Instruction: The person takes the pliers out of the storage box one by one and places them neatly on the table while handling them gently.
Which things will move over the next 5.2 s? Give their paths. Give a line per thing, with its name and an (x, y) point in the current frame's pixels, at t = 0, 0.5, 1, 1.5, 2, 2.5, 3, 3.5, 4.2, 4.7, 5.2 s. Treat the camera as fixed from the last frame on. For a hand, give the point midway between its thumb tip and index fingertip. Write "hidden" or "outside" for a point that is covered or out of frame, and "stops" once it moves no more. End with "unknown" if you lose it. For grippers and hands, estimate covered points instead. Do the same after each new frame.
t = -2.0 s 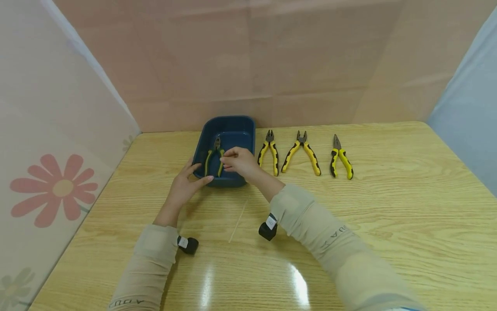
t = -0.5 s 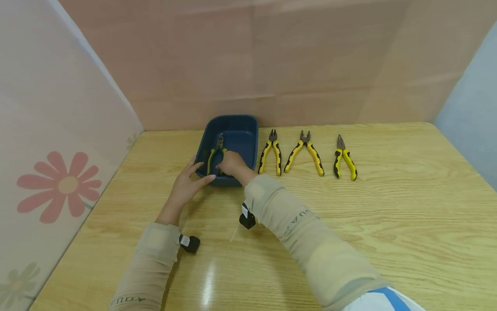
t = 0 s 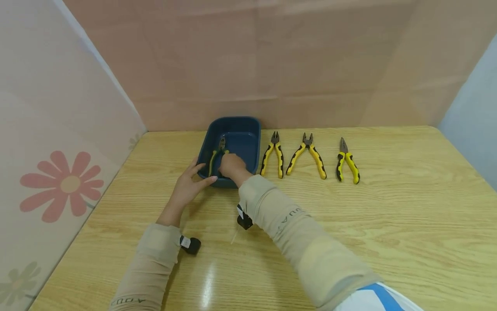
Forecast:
green and yellow pliers: (221, 151) (221, 152) (220, 153) (219, 155) (223, 150) (227, 140) (224, 137) (230, 139) (242, 139) (249, 140) (261, 141)
right hand: (223, 169) (229, 168) (226, 164) (221, 164) (229, 156) (230, 151) (230, 150) (238, 152) (253, 153) (261, 155) (274, 157)

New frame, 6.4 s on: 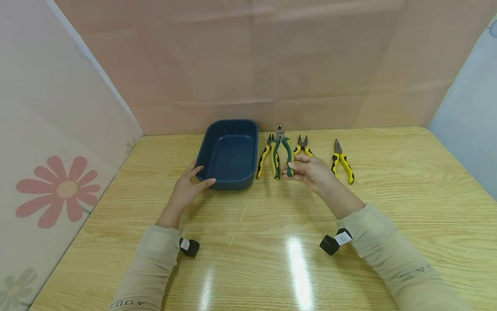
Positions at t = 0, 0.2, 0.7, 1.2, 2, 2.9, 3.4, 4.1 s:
green and yellow pliers: (281, 145) (286, 145) (298, 146) (309, 147) (327, 148) (350, 150) (365, 154) (371, 158)
right hand: (296, 160) (300, 161) (310, 162) (322, 164) (340, 165) (364, 169) (381, 172) (384, 171)

